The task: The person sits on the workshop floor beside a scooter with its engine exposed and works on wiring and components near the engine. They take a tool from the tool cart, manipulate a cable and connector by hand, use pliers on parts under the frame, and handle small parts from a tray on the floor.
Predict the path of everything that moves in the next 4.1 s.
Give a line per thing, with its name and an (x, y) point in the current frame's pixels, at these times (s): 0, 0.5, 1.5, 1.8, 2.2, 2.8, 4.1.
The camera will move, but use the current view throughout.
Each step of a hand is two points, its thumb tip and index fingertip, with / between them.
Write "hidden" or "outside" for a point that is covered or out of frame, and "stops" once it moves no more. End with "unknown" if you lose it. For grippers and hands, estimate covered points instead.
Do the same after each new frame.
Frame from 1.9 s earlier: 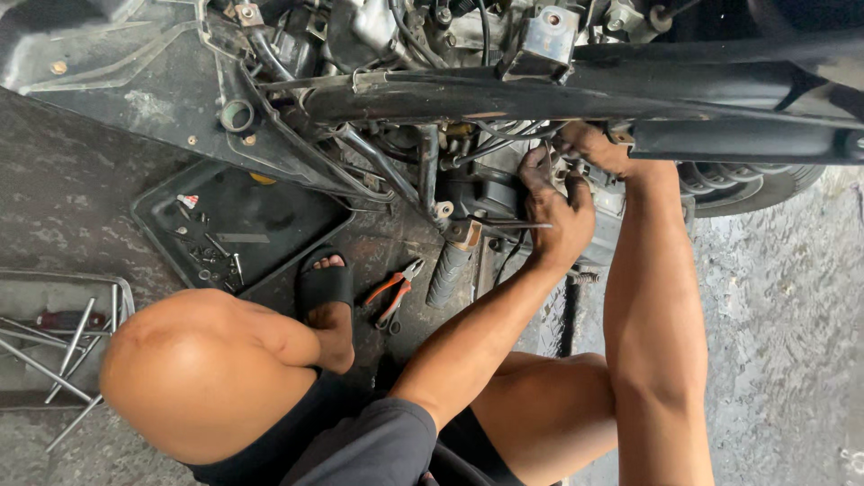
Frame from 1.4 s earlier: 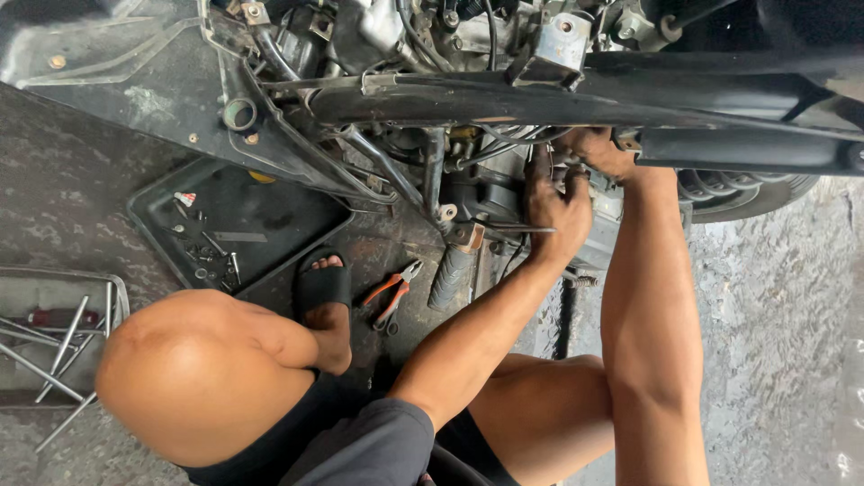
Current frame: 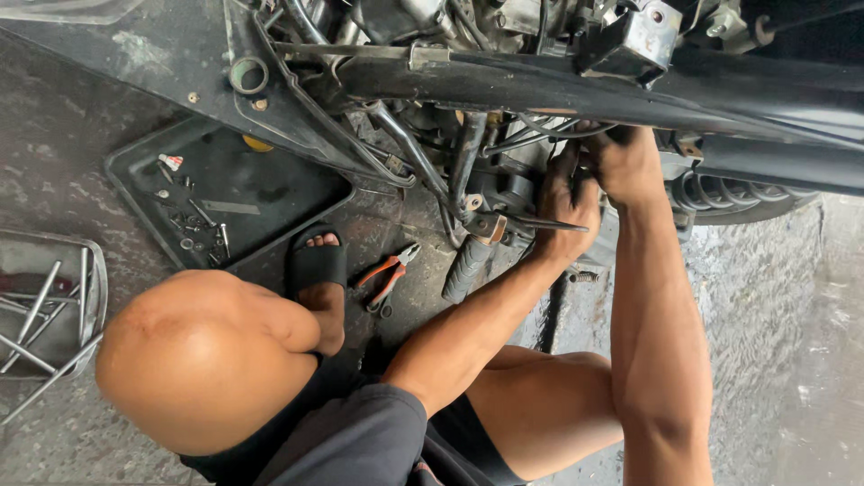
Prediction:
left hand: (591, 170)/(584, 128) (601, 162)/(575, 122) (614, 189)/(569, 122) (613, 194)/(569, 129) (606, 180)/(574, 127) (605, 189)/(577, 131) (610, 197)/(569, 134)
right hand: (584, 129)/(588, 115) (589, 139)/(588, 136) (591, 137)/(590, 119) (594, 131)/(594, 118) (599, 112)/(592, 108) (598, 123)/(600, 114) (593, 143)/(595, 123)

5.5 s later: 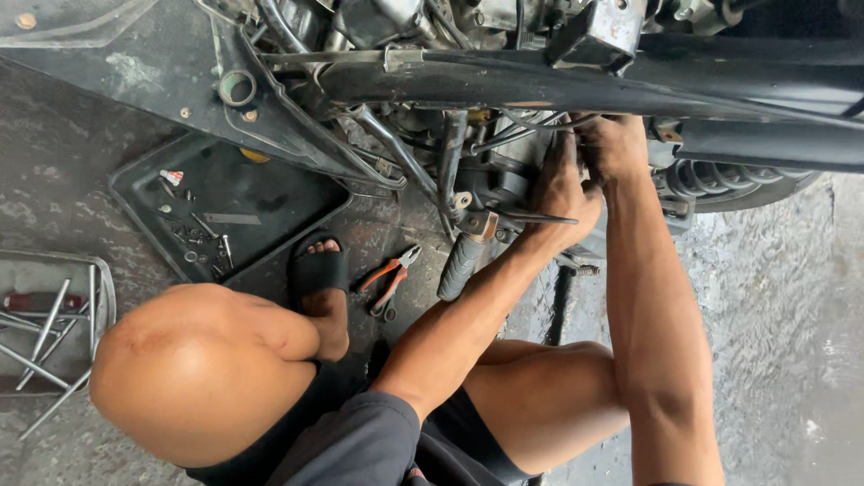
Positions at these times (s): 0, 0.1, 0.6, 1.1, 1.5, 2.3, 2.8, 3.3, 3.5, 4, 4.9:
left hand: (596, 182)/(563, 119) (600, 186)/(562, 122) (603, 189)/(564, 122) (602, 180)/(557, 126) (603, 189)/(559, 125) (600, 192)/(559, 125) (603, 187)/(559, 129) (598, 188)/(564, 126) (604, 192)/(566, 127) (601, 191)/(579, 153) (600, 192)/(567, 133)
right hand: (578, 106)/(578, 101) (583, 107)/(590, 101) (582, 118)/(601, 109) (576, 123)/(578, 114) (586, 125)/(586, 117) (587, 115)/(591, 109) (589, 122)/(589, 110) (579, 115)/(581, 110) (584, 125)/(581, 130) (570, 141)/(563, 130) (578, 129)/(578, 112)

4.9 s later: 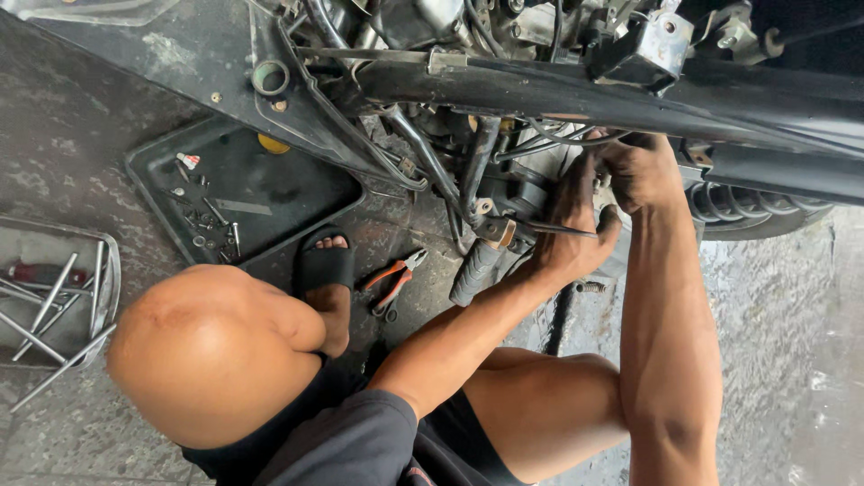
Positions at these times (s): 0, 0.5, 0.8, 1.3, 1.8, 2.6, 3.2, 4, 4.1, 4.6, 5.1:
orange-handled pliers: (397, 275) (397, 275) (397, 275) (397, 275) (397, 275) (397, 275) (397, 275) (397, 275) (397, 275) (404, 273) (418, 331)
black cable with connector: hidden (537, 240) (518, 256) (530, 247) (575, 246) (599, 259) (599, 245) (554, 269) stops
left hand: (615, 212)/(587, 151) (538, 285)/(545, 269) (515, 266)/(515, 253) (539, 260)/(528, 240) (570, 240)/(566, 229) (593, 214)/(593, 221) (601, 244)/(592, 270) (515, 353)/(500, 349) (466, 333)/(456, 321) (402, 266)/(398, 257) (425, 308)/(418, 304)
right hand: (597, 149)/(599, 132) (588, 151)/(585, 137) (582, 145)/(580, 136) (572, 180)/(575, 192) (584, 249)/(586, 237) (600, 239)/(598, 239) (607, 224)/(597, 225) (577, 353)/(572, 346) (563, 362)/(561, 350) (566, 353)/(559, 340) (404, 295)/(407, 296)

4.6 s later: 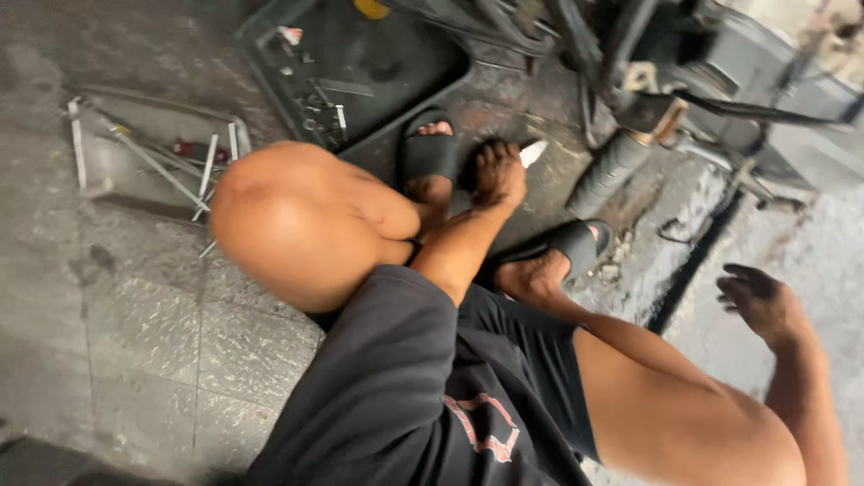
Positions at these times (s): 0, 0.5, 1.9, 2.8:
orange-handled pliers: (518, 163) (521, 236) (142, 156) (142, 156)
roll of black electrical tape: hidden hidden outside (165, 155)
small black scissors: (496, 202) (496, 202) hidden (471, 147)
left hand: (517, 155)/(513, 144) (537, 208)/(529, 202) outside (197, 146)/(176, 161)
right hand: (716, 277)/(709, 259) (516, 188)/(519, 190) (497, 157)/(504, 160) (468, 135)/(471, 127)

